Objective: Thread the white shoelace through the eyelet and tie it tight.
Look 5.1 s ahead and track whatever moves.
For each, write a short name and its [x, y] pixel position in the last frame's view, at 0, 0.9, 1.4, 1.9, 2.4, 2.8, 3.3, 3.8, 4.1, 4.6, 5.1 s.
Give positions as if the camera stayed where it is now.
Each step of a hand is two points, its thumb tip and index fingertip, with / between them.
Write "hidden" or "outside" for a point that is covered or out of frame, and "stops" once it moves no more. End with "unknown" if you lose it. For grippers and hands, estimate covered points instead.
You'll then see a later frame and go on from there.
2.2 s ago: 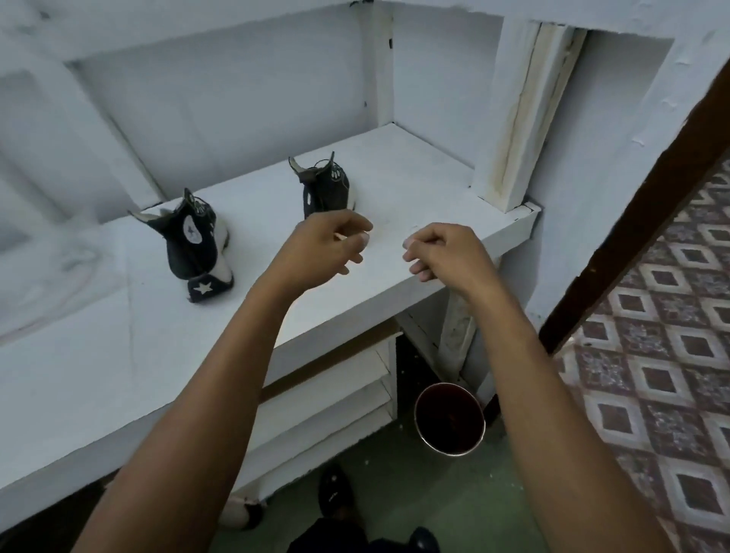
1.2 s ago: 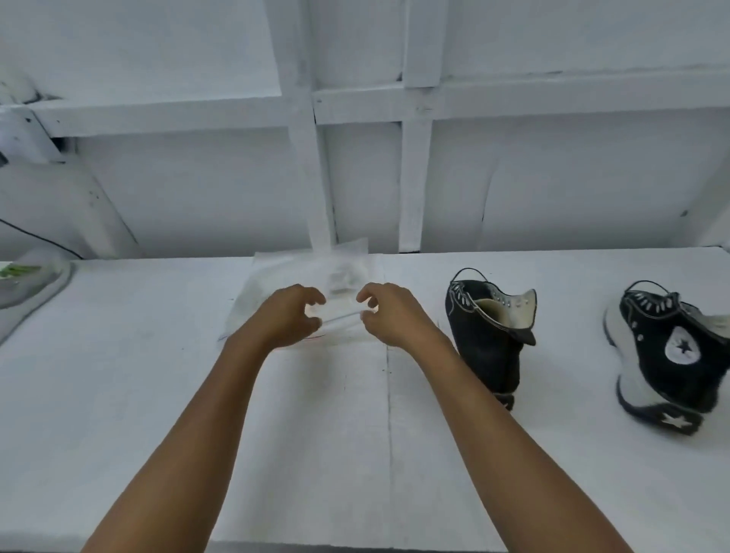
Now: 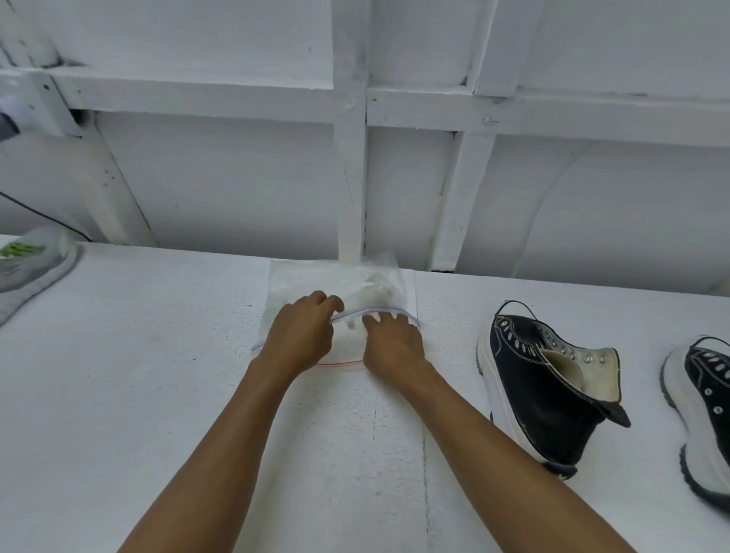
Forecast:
white shoelace: [374, 293] [361, 339] [480, 261] [665, 234] [719, 264] [664, 359] [654, 375] [707, 400] outside [681, 392] [675, 402]
black high-top sneaker: [701, 422] [701, 422] [701, 422] [701, 422] [701, 422] [701, 422] outside outside outside outside outside
left hand: [327, 316]/[341, 302] [328, 325]/[342, 306] [457, 331]/[449, 283] [609, 237]/[606, 249] [714, 245]/[692, 267] [692, 278]/[707, 285] [722, 350]/[695, 368] outside outside outside/[725, 383] [723, 396]/[726, 405]
right hand: [375, 342]/[368, 313] [367, 333]/[362, 335] [496, 237]/[493, 232] [723, 204]/[710, 200] outside outside outside outside outside outside outside

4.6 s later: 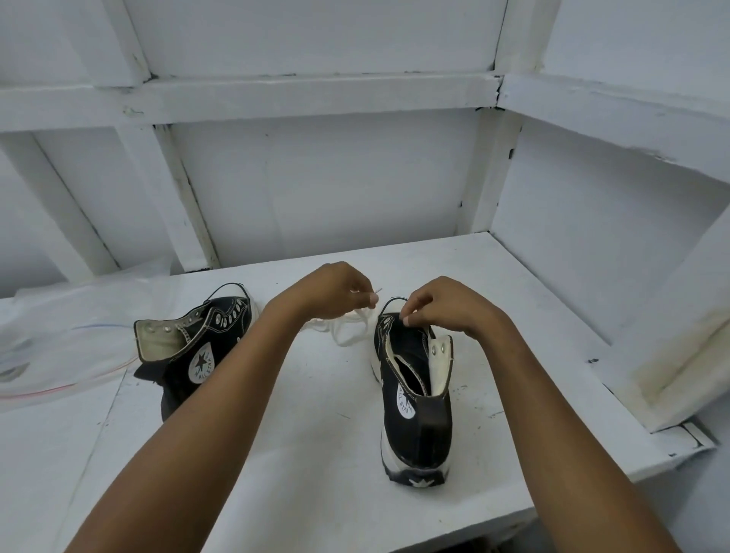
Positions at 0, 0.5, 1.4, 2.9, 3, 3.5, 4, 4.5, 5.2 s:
white shoelace: [346, 326] [345, 336] [350, 334] [310, 311] [310, 311] [410, 318] [407, 322] [391, 307] [392, 262]
left hand: [378, 296]/[371, 309] [378, 319]/[373, 326] [401, 306]/[399, 310] [404, 313]/[405, 320] [407, 313]/[408, 320] [411, 303]/[408, 302] [372, 321]/[370, 332] [392, 262]/[381, 274] [401, 129]/[410, 140]
right hand: [407, 320]/[401, 320] [396, 324]/[393, 322] [422, 289]/[417, 291] [432, 326]/[431, 325] [430, 324]/[430, 324] [444, 305]/[440, 297] [422, 312]/[437, 336] [445, 267]/[449, 282] [455, 133]/[451, 143]

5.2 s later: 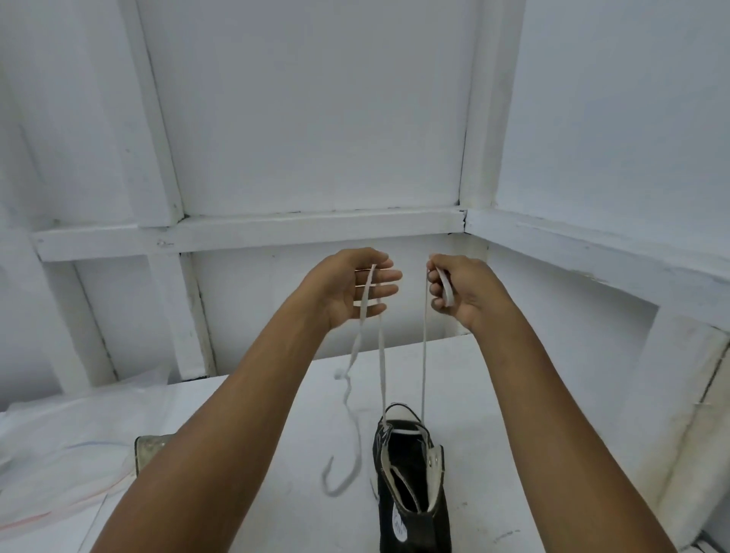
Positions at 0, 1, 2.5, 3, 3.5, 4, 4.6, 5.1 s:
white shoelace: [382, 371] [383, 244] [399, 114] [396, 96] [402, 84] [393, 100] [362, 316] [367, 417]
left hand: [385, 261]/[392, 268] [398, 92]/[405, 104] outside outside outside outside [399, 175]/[397, 188] [382, 349]/[379, 355]
right hand: [428, 263]/[426, 270] [440, 101]/[433, 111] outside outside outside outside [443, 185]/[434, 200] [421, 340]/[421, 354]

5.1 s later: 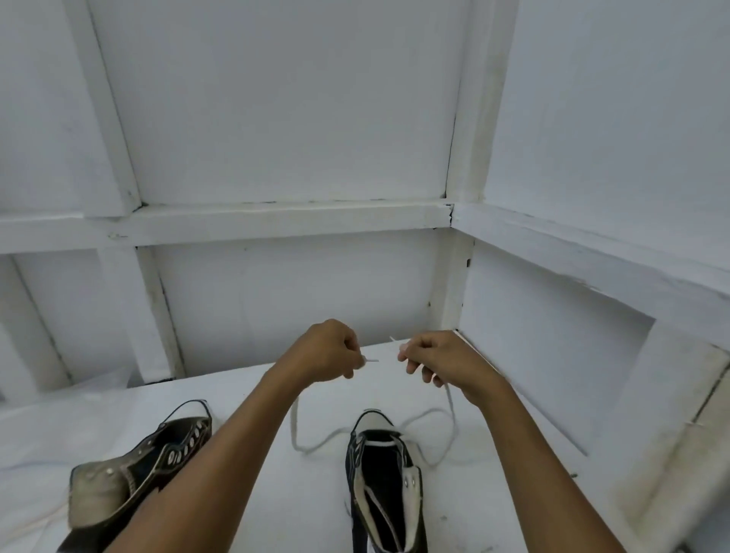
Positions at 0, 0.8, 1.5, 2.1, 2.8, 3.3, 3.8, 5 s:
white shoelace: [342, 431] [374, 434] [338, 433] [395, 443] [403, 444] [390, 435] [381, 422] [386, 426]
black high-top sneaker: [386, 496] [388, 535] [388, 541] stops
left hand: [360, 357]/[357, 363] [366, 417]/[362, 422] [317, 428]/[317, 429] [388, 443]/[385, 446] [396, 442]/[391, 444] [359, 407]/[360, 407] [328, 357]/[327, 367] [355, 357]/[350, 405]
right hand: [402, 347]/[401, 362] [386, 437]/[410, 450] [397, 441]/[405, 452] [404, 446]/[409, 453] [414, 441]/[413, 447] [422, 431]/[424, 448] [412, 442]/[419, 460] [424, 403]/[433, 424]

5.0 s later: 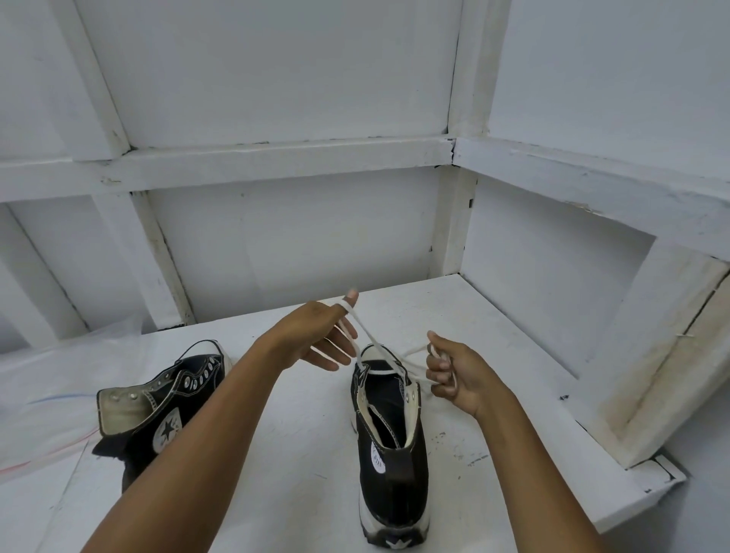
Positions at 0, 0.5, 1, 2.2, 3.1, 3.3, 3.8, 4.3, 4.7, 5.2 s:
white shoelace: [388, 356] [410, 362] [409, 368] [424, 372] [426, 388] [420, 389] [441, 406] [443, 422] [441, 417] [388, 369]
left hand: [356, 292]/[353, 338] [366, 336]/[357, 343] [358, 358]/[367, 351] [390, 364]/[387, 367] [375, 355]/[357, 371] [377, 362]/[357, 377] [363, 365]/[361, 377] [361, 364]/[359, 378] [351, 376]/[356, 383] [313, 308]/[307, 312]
right hand: [424, 335]/[433, 353] [433, 329]/[447, 345] [418, 354]/[432, 360] [409, 381]/[416, 387] [410, 356]/[404, 362] [411, 360]/[409, 366] [398, 357]/[393, 358] [381, 373]/[382, 375] [374, 371]/[372, 374] [379, 317]/[402, 352]

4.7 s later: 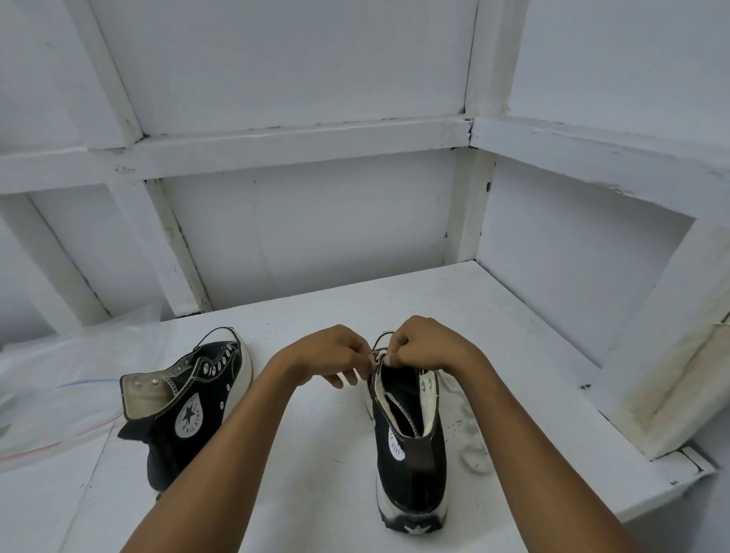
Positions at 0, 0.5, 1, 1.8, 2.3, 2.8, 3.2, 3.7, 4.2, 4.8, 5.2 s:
white shoelace: [459, 405] [404, 357] [404, 356] [401, 357] [400, 355] [395, 358] stops
left hand: [367, 363]/[372, 371] [329, 296]/[323, 300] [344, 299]/[347, 305] [336, 300]/[331, 311] [356, 359]/[359, 367] [357, 329]/[351, 350] [315, 352]/[322, 357] [326, 380]/[325, 374] [324, 352]/[331, 350] [361, 305]/[348, 325] [373, 327]/[382, 321]
right hand: [390, 358]/[388, 362] [395, 304]/[418, 339] [419, 292]/[416, 328] [405, 329]/[422, 338] [419, 347]/[415, 334] [413, 363]/[417, 360] [408, 359]/[427, 368] [417, 363]/[434, 376] [411, 369]/[430, 375] stops

